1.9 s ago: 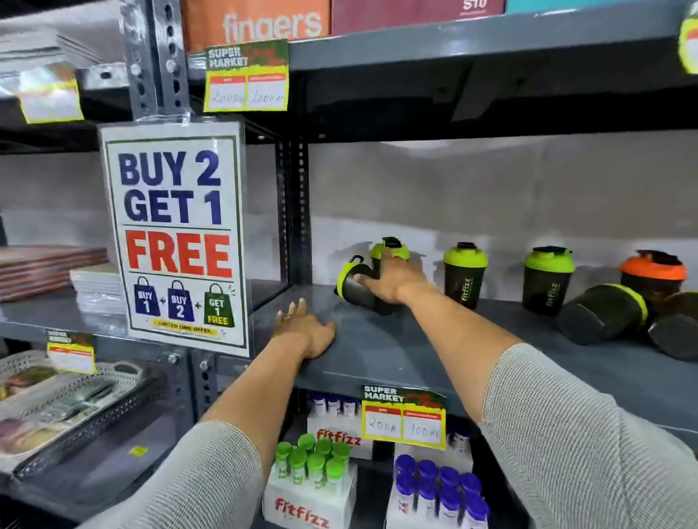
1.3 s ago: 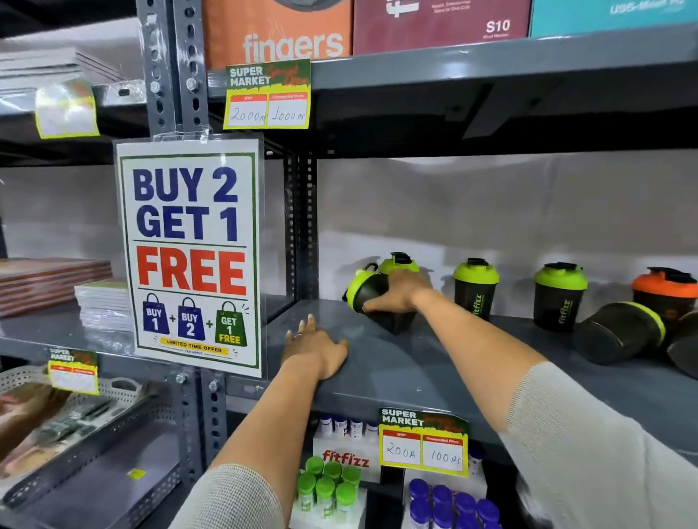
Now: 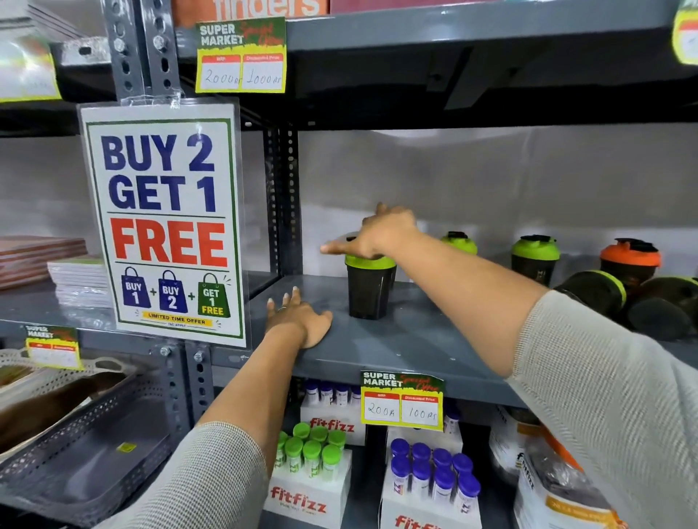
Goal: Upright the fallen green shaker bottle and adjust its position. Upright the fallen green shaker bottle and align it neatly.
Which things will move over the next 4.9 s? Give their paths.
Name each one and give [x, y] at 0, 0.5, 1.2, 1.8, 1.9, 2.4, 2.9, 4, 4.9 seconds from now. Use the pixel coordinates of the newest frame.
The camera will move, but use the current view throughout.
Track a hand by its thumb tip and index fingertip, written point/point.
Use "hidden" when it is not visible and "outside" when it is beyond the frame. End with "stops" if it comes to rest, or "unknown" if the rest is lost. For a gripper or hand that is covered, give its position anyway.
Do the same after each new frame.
black shaker bottle with green lid: [591, 294] [591, 294] [591, 294] [591, 294] [591, 294] [591, 294] [591, 294] [558, 270] [484, 285]
left hand: [325, 311]/[304, 299] [326, 309]/[304, 299] [326, 310]/[305, 301] [326, 311]/[303, 300] [327, 311]/[304, 300] [320, 304]/[305, 302] [449, 317]/[439, 306] [449, 324]/[419, 299] [424, 322]/[405, 321]
right hand: [317, 250]/[366, 235] [375, 270]/[372, 240] [381, 268]/[366, 243] [384, 274]/[366, 236] [383, 273]/[368, 239] [392, 263]/[391, 227] [541, 257]/[562, 240] [517, 270]/[565, 230] [460, 255]/[494, 225]

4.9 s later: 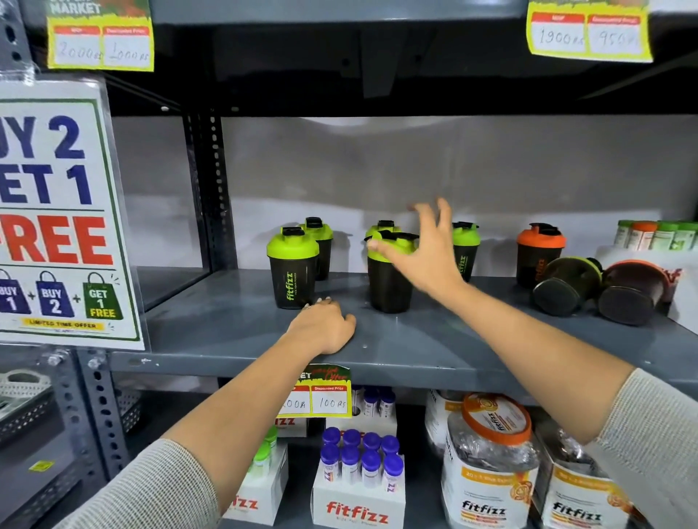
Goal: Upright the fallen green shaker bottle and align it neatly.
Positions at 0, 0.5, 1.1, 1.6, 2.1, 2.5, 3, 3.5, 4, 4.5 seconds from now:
black shaker bottle with green lid: [567, 285] [567, 285] [567, 285] [567, 285] [567, 285] [567, 285] [567, 285] [567, 285] [568, 288] [559, 265]
left hand: [346, 311]/[331, 312] [347, 312]/[333, 313] [348, 312]/[333, 315] [347, 312]/[334, 314] [347, 312]/[333, 317] [348, 312]/[333, 314] [348, 313]/[333, 321] [475, 323]/[457, 320] [489, 329]/[468, 312] [494, 329]/[464, 302]
right hand: [371, 243]/[408, 213] [355, 262]/[387, 236] [401, 269]/[369, 240] [411, 274]/[376, 252] [404, 272]/[357, 230] [390, 275]/[360, 238] [404, 262]/[380, 205] [539, 231]/[551, 226] [527, 260]/[569, 265] [529, 260]/[563, 230]

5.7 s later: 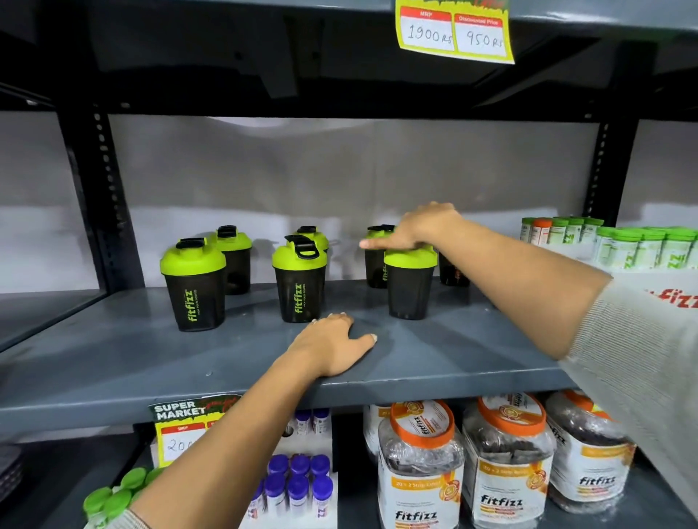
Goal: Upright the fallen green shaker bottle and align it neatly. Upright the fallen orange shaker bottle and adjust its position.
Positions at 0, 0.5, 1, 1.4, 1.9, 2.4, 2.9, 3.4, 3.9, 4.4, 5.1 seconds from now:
black shaker bottle with green lid: [410, 280] [401, 269] [403, 278] stops
black shaker bottle with orange lid: [523, 285] [523, 285] [523, 285] [523, 285] [523, 285] [536, 284] [512, 279] [504, 280] [497, 277] stops
left hand: [374, 334]/[350, 319] [375, 333]/[350, 318] [375, 333]/[351, 318] [374, 334]/[349, 322] [463, 337]/[445, 339] [471, 341]/[450, 326] [472, 340]/[452, 323] [471, 342]/[450, 325] [472, 341]/[451, 321] [472, 342]/[450, 325] [412, 316]/[388, 294]
right hand: [361, 246]/[408, 232] [415, 269]/[385, 236] [419, 276]/[381, 247] [421, 278]/[384, 232] [514, 242]/[534, 247] [491, 268]/[520, 263] [488, 277]/[541, 234] [476, 221]/[520, 209] [495, 281]/[474, 243] [514, 282]/[471, 233] [490, 313]/[484, 279]

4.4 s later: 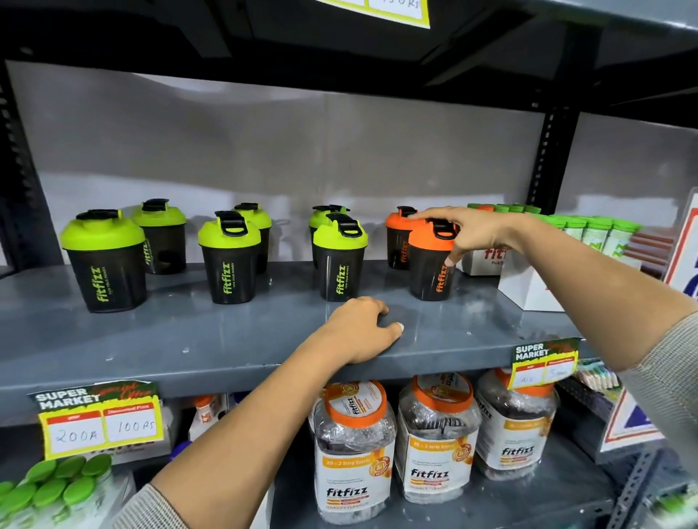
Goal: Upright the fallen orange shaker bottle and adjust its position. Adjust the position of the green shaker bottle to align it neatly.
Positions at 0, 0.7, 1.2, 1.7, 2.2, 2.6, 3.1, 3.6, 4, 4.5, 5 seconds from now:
black shaker bottle with green lid: [106, 263] [106, 263] [106, 263] [106, 263] [106, 263] [106, 263] [106, 263] [106, 263] [102, 262] [81, 277] [87, 283]
black shaker bottle with green lid: [230, 260] [230, 260] [230, 260] [230, 260] [230, 260] [230, 260] [230, 260] [230, 260] [230, 259] [222, 271] [218, 276]
black shaker bottle with green lid: [339, 260] [340, 259] [352, 269] [361, 276] stops
black shaker bottle with orange lid: [433, 261] [434, 259] [451, 267] [465, 273] stops
left hand: [401, 324]/[385, 307] [346, 298]/[327, 275] [360, 311]/[347, 283] [368, 318]/[357, 286] [369, 317]/[355, 284] [369, 319]/[355, 285] [160, 304]/[145, 285] [79, 308]/[64, 264] [98, 302]/[107, 265] [81, 318]/[93, 283] [80, 325]/[90, 287]
right hand: [448, 266]/[410, 216] [425, 296]/[422, 262] [444, 307]/[436, 276] [456, 312]/[454, 279] [456, 311]/[453, 278] [460, 313]/[454, 271] [408, 321]/[420, 266] [202, 282]/[273, 250] [208, 286]/[252, 264] [199, 305]/[246, 270] [196, 312]/[240, 275]

